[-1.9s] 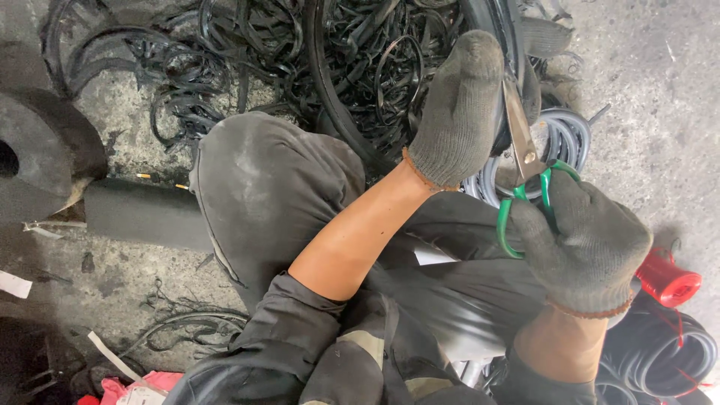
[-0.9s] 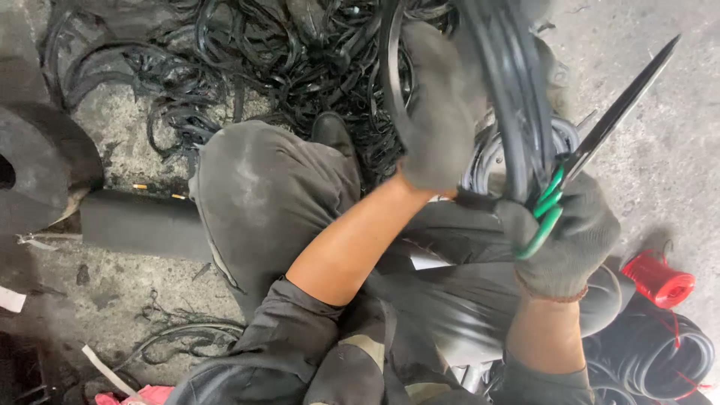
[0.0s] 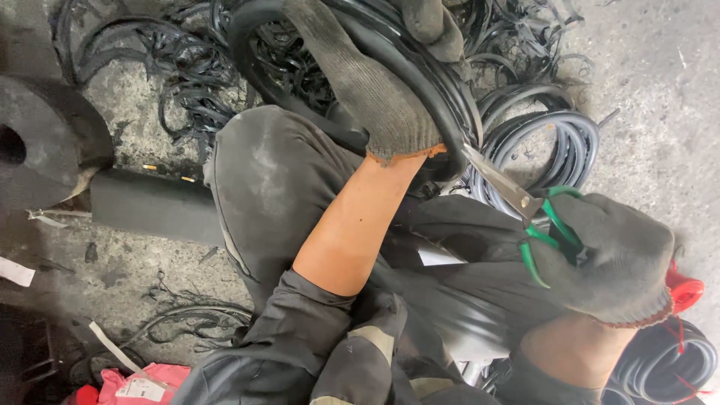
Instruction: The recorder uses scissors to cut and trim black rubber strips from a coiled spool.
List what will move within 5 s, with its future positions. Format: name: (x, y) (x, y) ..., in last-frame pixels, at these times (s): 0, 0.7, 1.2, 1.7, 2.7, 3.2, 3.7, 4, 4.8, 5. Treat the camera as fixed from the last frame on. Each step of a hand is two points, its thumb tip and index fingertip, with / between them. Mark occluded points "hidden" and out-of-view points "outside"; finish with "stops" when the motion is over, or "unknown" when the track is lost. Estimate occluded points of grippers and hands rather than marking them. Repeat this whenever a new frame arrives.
green-handled scissors: (525, 204) (519, 189) (511, 184) (511, 189) (525, 183) (537, 180) (568, 184) (600, 164) (705, 149) (653, 151)
black rubber ring: (425, 77) (426, 75) (432, 70) (433, 73) (477, 80) (500, 83) (526, 92) (537, 93) (525, 91) (518, 88)
left hand: (307, 16)/(397, 1) (347, 108)/(391, 105) (334, 111)/(375, 111) (341, 22)/(422, 24) (457, 64)/(484, 67) (465, 40)/(531, 59) (515, 76)/(527, 37) (512, 79)/(526, 81) (517, 68)/(565, 81) (502, 68)/(563, 84)
right hand: (534, 238)/(549, 212) (519, 223)/(539, 202) (509, 214)/(530, 194) (507, 218)/(524, 197) (520, 222)/(535, 195) (528, 215)/(544, 194) (568, 207)/(572, 199) (595, 198)/(594, 180) (676, 176)/(665, 175) (616, 169)/(620, 162)

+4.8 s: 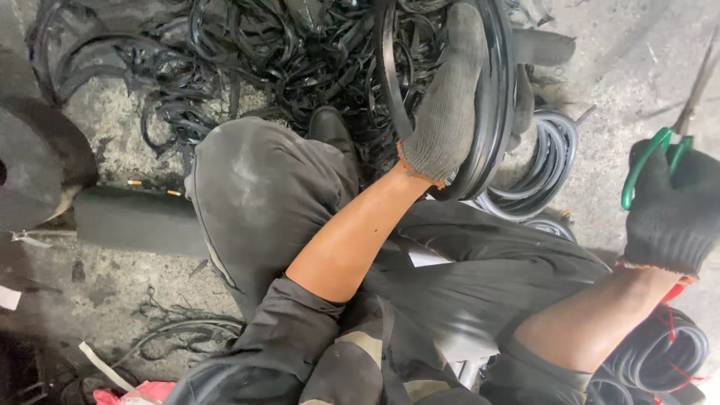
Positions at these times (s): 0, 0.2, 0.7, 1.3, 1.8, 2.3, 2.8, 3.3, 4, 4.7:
green-handled scissors: (682, 126) (629, 132) (512, 168) (494, 188) (481, 183) (479, 175) (479, 173) (476, 169) (486, 168) (485, 164)
black rubber ring: (496, 81) (490, 79) (462, 87) (409, 78) (404, 77) (407, 74) (407, 73) (413, 73) (416, 70) (423, 67)
left hand: (485, 58)/(536, 68) (471, 59)/(535, 71) (350, 25)/outside (271, 2)/(380, 7) outside/(341, 38) outside/(354, 42) (279, 5)/(355, 45) (320, 109)/(359, 123) (284, 118)/(320, 124) (277, 120)/(311, 119)
right hand: (656, 155)/(646, 155) (594, 152)/(598, 145) (468, 211)/(496, 186) (500, 212)/(516, 193) (476, 209)/(504, 193) (469, 204)/(497, 170) (472, 201)/(506, 191) (458, 203)/(501, 163) (478, 200)/(515, 190) (466, 198)/(511, 186)

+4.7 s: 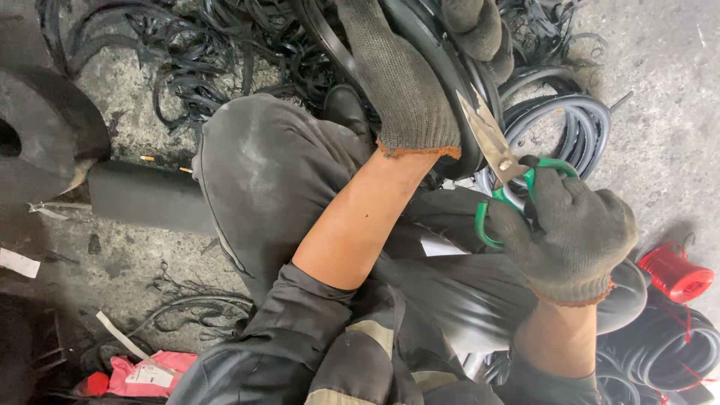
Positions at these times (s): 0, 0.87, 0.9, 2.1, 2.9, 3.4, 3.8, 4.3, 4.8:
green-handled scissors: (505, 165) (504, 164) (505, 163) (509, 160) (524, 156) (537, 162) (597, 147) (522, 170) (530, 165)
black rubber ring: (444, 58) (453, 59) (453, 59) (474, 64) (492, 63) (497, 74) (497, 76) (483, 62) (502, 54)
left hand: (289, 108)/(325, 109) (377, 12)/(426, 3) (378, 13)/(427, 3) (427, 45)/(439, 26) (480, 64)/(470, 31) (464, 54)/(489, 44) (451, 42)/(476, 33) (464, 64)/(460, 32) (479, 75)/(479, 53)
right hand: (483, 199)/(532, 189) (487, 201)/(528, 184) (488, 201)/(528, 191) (497, 197)/(522, 176) (507, 189)/(534, 194) (527, 191)/(539, 188) (564, 186)/(584, 173) (510, 208)/(547, 187) (505, 204)/(549, 195)

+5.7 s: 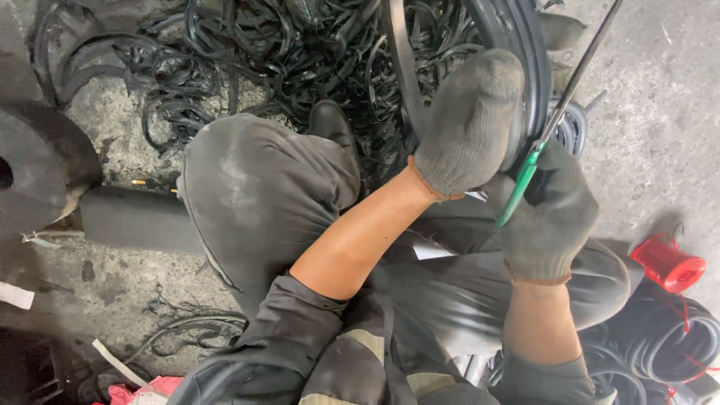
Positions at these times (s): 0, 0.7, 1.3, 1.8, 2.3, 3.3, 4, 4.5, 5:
green-handled scissors: (540, 144) (567, 165) (551, 171) (509, 193) (516, 194) (515, 197) (517, 199) (590, 190) (550, 246)
black rubber ring: (529, 56) (511, 58) (496, 53) (460, 85) (468, 90) (475, 93) (482, 96) (477, 92) (464, 91)
left hand: (508, 78)/(515, 87) (474, 21)/outside (499, 113)/(489, 59) (460, 130)/(442, 55) (461, 128)/(443, 70) (473, 141)/(456, 79) (479, 143)/(469, 79) (476, 143)/(466, 87) (464, 136)/(451, 94)
right hand: (492, 175)/(521, 145) (563, 202)/(573, 196) (525, 211)/(555, 196) (507, 222)/(530, 202) (499, 220)/(544, 199) (497, 225)/(542, 203) (495, 222)/(542, 197) (584, 212)/(566, 191) (476, 246)/(469, 226)

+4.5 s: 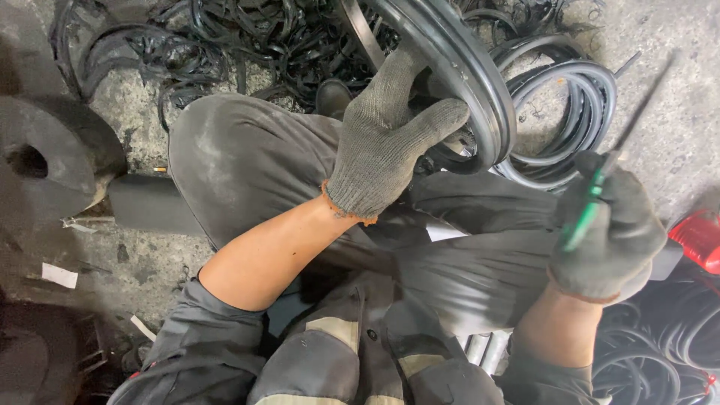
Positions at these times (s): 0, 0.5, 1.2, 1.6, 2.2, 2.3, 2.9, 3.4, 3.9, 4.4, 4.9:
green-handled scissors: (608, 164) (563, 230) (516, 174) (519, 171) (547, 165) (550, 166) (518, 176) (544, 165) (526, 176) stops
left hand: (460, 115)/(449, 55) (450, 109)/(434, 64) (455, 110)/(439, 54) (454, 112)/(440, 54) (455, 108)/(444, 56) (456, 110)/(443, 52) (449, 107)/(435, 65) (451, 106)/(438, 47) (459, 119)/(445, 64) (460, 118)/(447, 63) (466, 121)/(451, 72)
right hand: (596, 189)/(583, 167) (479, 229)/(474, 209) (513, 202)/(541, 178) (514, 202)/(539, 178) (532, 202)/(544, 191) (539, 203)/(553, 182) (498, 204)/(551, 181) (527, 202)/(554, 176) (507, 205)/(556, 182) (515, 211)/(554, 186) (510, 209)/(557, 187)

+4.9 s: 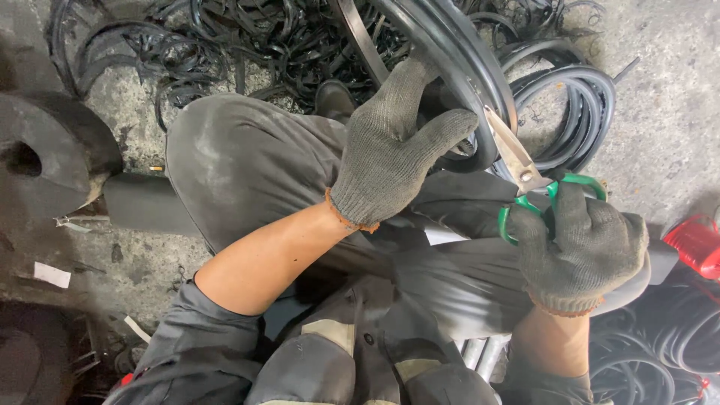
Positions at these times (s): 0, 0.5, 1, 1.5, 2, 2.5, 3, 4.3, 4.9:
green-handled scissors: (526, 177) (526, 173) (550, 177) (520, 176) (526, 174) (529, 174) (522, 176) (524, 177) (549, 184)
black rubber ring: (467, 58) (474, 64) (475, 72) (472, 66) stops
left hand: (468, 121)/(454, 71) (485, 145)/(481, 98) (482, 139)/(476, 84) (478, 138)/(472, 92) (484, 142)/(471, 83) (479, 141)/(476, 101) (480, 145)/(479, 107) (474, 131)/(473, 81) (467, 115)/(463, 84)
right hand: (511, 210)/(559, 188) (513, 207)/(556, 186) (525, 205)/(569, 182) (489, 209)/(553, 187) (505, 207)/(546, 184) (504, 211)/(564, 176) (491, 212)/(562, 183) (496, 208)/(565, 180) (540, 222)/(573, 193)

